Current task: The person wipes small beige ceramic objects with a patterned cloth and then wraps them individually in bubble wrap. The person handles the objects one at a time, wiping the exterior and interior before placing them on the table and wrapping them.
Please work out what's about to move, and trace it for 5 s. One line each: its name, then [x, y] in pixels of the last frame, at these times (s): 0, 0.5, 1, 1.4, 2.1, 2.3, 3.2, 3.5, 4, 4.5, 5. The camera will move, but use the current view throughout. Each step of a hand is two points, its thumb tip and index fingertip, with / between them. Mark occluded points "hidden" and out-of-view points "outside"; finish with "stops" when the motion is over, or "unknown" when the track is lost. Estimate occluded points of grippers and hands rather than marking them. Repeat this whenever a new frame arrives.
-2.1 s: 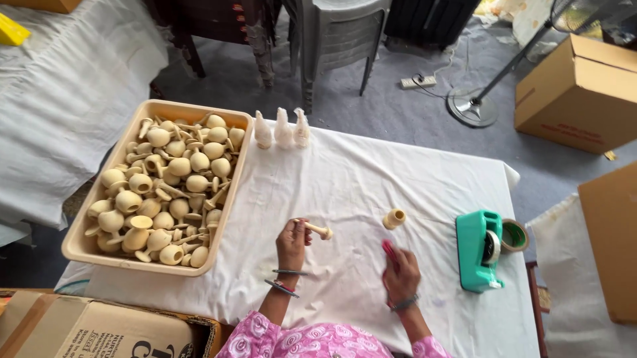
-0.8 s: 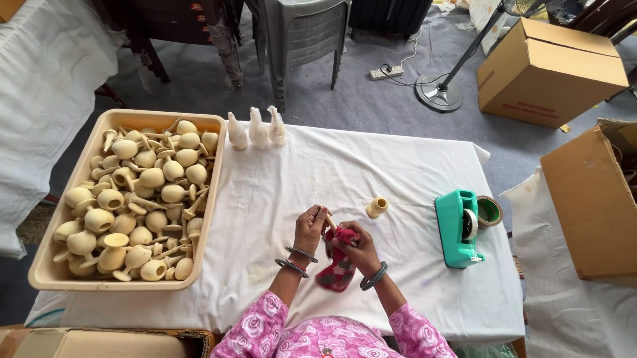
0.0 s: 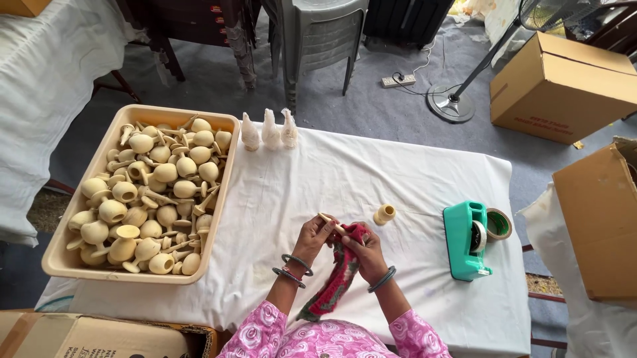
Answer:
slender beige pointed stem: [334, 225] [337, 224] [339, 228] [338, 228] [338, 230] [343, 233] [337, 223] [344, 223] [356, 224] stops
red patterned cloth: [337, 272] [351, 256] [350, 258] [350, 258] [349, 256] [351, 262] [366, 230] [353, 234] [358, 232] [355, 244] [356, 240]
left hand: [334, 222]/[340, 224] [328, 220]/[335, 222] [331, 225]/[337, 224] [334, 226]/[339, 223] [346, 229]/[344, 229] [348, 233]/[347, 232] [336, 222]/[340, 218] [353, 234]/[346, 209] [353, 237]/[358, 226] [356, 246]/[358, 232] [353, 239]/[355, 227]
right hand: [345, 238]/[347, 229] [374, 224]/[365, 220] [356, 240]/[359, 234] [356, 236]/[360, 222] [352, 242]/[353, 230] [356, 233]/[355, 231] [372, 240]/[374, 227] [357, 229]/[364, 229] [355, 231]/[365, 218] [361, 228]/[368, 239] [362, 232]/[362, 230]

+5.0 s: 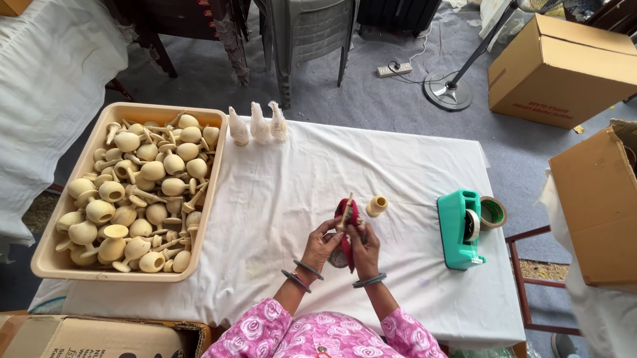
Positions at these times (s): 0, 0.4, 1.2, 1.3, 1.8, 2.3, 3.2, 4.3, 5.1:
slender beige pointed stem: [345, 215] [331, 208] [348, 223] [347, 225] [340, 228] [338, 227] [316, 225] [322, 236] [323, 231]
red patterned cloth: [344, 235] [353, 229] [342, 230] [346, 232] [350, 215] [340, 226] [325, 264] [334, 251] [334, 250]
left hand: [341, 234]/[344, 222] [328, 223]/[330, 212] [346, 241]/[336, 213] [344, 243]/[332, 208] [335, 238]/[336, 231] [331, 231]/[333, 245] [323, 225]/[328, 211] [330, 234]/[330, 233] [322, 229]/[322, 228]
right hand: [350, 227]/[350, 225] [365, 224]/[363, 218] [343, 228]/[343, 225] [343, 226]/[343, 224] [360, 208]/[356, 210] [343, 221]/[343, 217] [326, 243]/[327, 227] [347, 233]/[347, 228] [341, 235]/[340, 229]

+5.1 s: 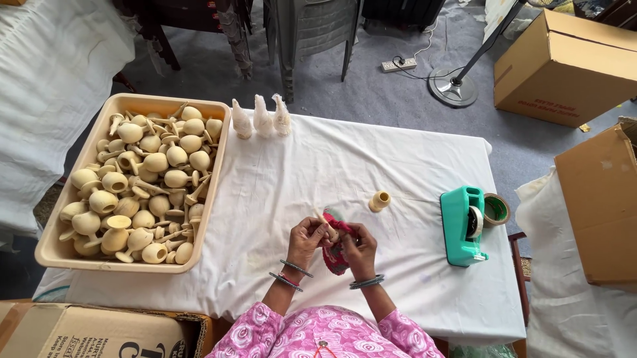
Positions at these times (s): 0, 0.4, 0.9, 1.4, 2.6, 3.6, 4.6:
slender beige pointed stem: [326, 227] [328, 219] [332, 219] [345, 229] [385, 193] [384, 192] [348, 197]
small beige round vase body: [378, 202] [378, 202] [378, 202] [378, 202] [378, 202] [378, 202] [342, 219]
red patterned cloth: [336, 246] [330, 255] [328, 259] [341, 255] stops
left hand: [325, 225]/[326, 224] [331, 227]/[331, 224] [330, 228]/[336, 227] [337, 229]/[339, 240] [329, 239]/[326, 234] [329, 240]/[327, 236] [353, 232]/[343, 205]
right hand: [344, 231]/[343, 225] [337, 244]/[335, 232] [336, 234]/[336, 223] [339, 238]/[335, 231] [384, 193]/[387, 190] [382, 192]/[386, 189] [341, 225]/[343, 207]

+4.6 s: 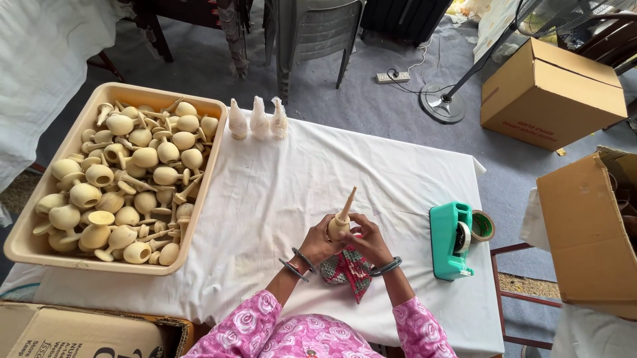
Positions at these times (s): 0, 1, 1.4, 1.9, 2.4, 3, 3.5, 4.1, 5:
slender beige pointed stem: [346, 207] [362, 231] [365, 231] [363, 233] [359, 236] [356, 238] stops
small beige round vase body: [337, 229] [343, 252] [345, 249] [341, 247] [338, 250] [337, 253] stops
left hand: [350, 243]/[341, 215] [350, 269]/[353, 254] [360, 264]/[355, 250] [349, 248]/[338, 243] [350, 256]/[338, 245] [351, 267]/[345, 250] [338, 280]/[347, 263] [347, 278]/[349, 262] [353, 271]/[348, 249]
right hand: [339, 235]/[340, 216] [380, 193]/[377, 222] [386, 196]/[379, 222] [385, 200]/[377, 226] [386, 204]/[378, 230] [378, 205]/[375, 232] [370, 207]/[370, 235] [366, 203]/[367, 230] [374, 202]/[371, 229]

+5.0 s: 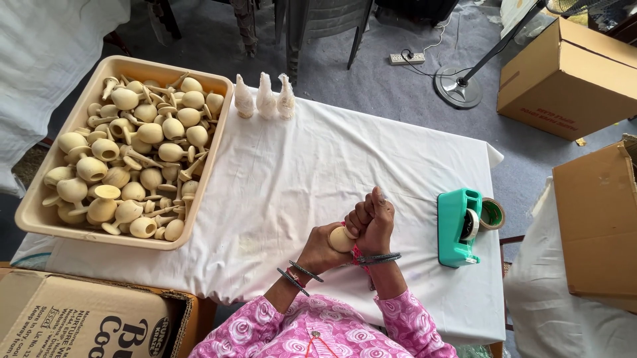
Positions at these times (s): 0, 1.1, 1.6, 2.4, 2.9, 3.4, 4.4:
slender beige pointed stem: [358, 225] [352, 210] [341, 193] [353, 198] [341, 197] [369, 204] [327, 188]
small beige round vase body: [340, 239] [334, 234] [333, 221] [337, 224] [331, 222] [328, 220] [321, 216]
red patterned cloth: [361, 262] [361, 262] [361, 262] [351, 234] [362, 230] [354, 222] [341, 232]
left hand: [358, 256]/[353, 234] [352, 242]/[337, 226] [347, 228]/[338, 212] [351, 238]/[341, 201] [350, 229]/[322, 188] [348, 235]/[341, 214] [304, 198]/[328, 204]
right hand: [382, 187]/[377, 214] [337, 219]/[328, 219] [357, 219]/[350, 205] [351, 229]/[350, 210] [363, 221]/[365, 214] [358, 207]/[360, 199] [349, 229]/[353, 210]

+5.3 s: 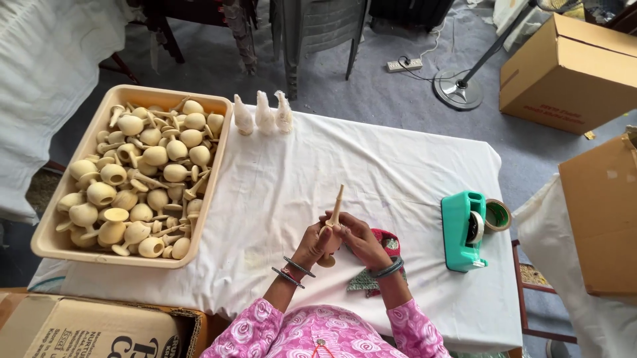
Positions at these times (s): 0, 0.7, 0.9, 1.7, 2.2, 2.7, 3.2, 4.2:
slender beige pointed stem: [336, 207] [345, 216] [362, 214] [380, 192] stops
small beige round vase body: [329, 239] [336, 236] [349, 228] [371, 200] stops
left hand: [329, 230]/[342, 227] [321, 220]/[318, 208] [321, 219]/[314, 204] [317, 233]/[317, 230] [331, 251]/[329, 249] [333, 270]/[331, 267] [350, 281]/[348, 276] [368, 257]/[365, 252]
right hand: [336, 226]/[327, 212] [334, 242]/[342, 220] [347, 231]/[354, 213] [366, 204]/[379, 190] [451, 270]/[456, 266] [521, 336]/[516, 329] [433, 337]/[452, 330] [391, 268]/[396, 237]

